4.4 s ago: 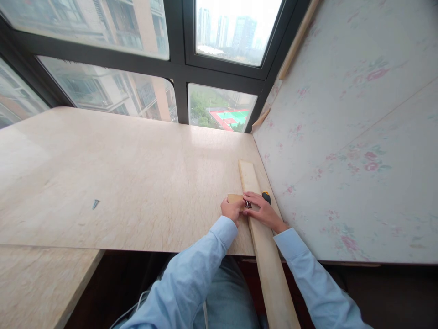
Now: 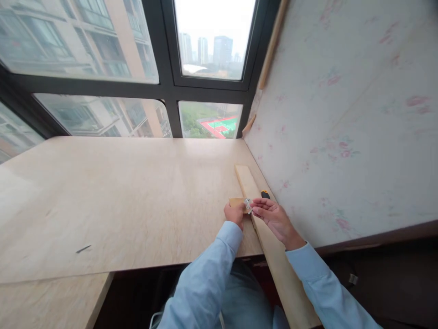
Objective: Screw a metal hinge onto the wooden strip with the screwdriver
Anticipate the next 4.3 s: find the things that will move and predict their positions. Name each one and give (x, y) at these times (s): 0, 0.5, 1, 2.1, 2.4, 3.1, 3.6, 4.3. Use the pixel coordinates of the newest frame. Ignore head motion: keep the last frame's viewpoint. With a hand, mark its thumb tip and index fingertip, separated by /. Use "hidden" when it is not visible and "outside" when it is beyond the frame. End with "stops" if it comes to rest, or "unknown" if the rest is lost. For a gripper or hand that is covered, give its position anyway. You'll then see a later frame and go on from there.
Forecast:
small metal screw: (250, 211) (247, 198) (245, 199) hidden hidden hidden hidden hidden
yellow and black screwdriver: (266, 196) (266, 196) (266, 196) (266, 196) (266, 196) (269, 203) (276, 174) (265, 178)
right hand: (254, 209)/(254, 202) (249, 196)/(246, 194) (248, 196)/(243, 194) (246, 197)/(244, 198) (263, 197)/(258, 195) (268, 198)/(270, 202) (286, 171)/(286, 169) (270, 179)/(270, 169)

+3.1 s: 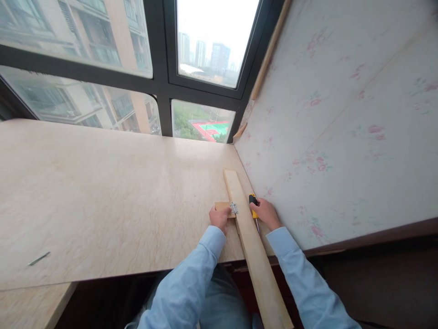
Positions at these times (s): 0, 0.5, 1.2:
yellow and black screwdriver: (254, 209) (262, 181) (252, 185)
right hand: (253, 204)/(254, 209) (271, 180)/(271, 178) (256, 186)/(257, 177)

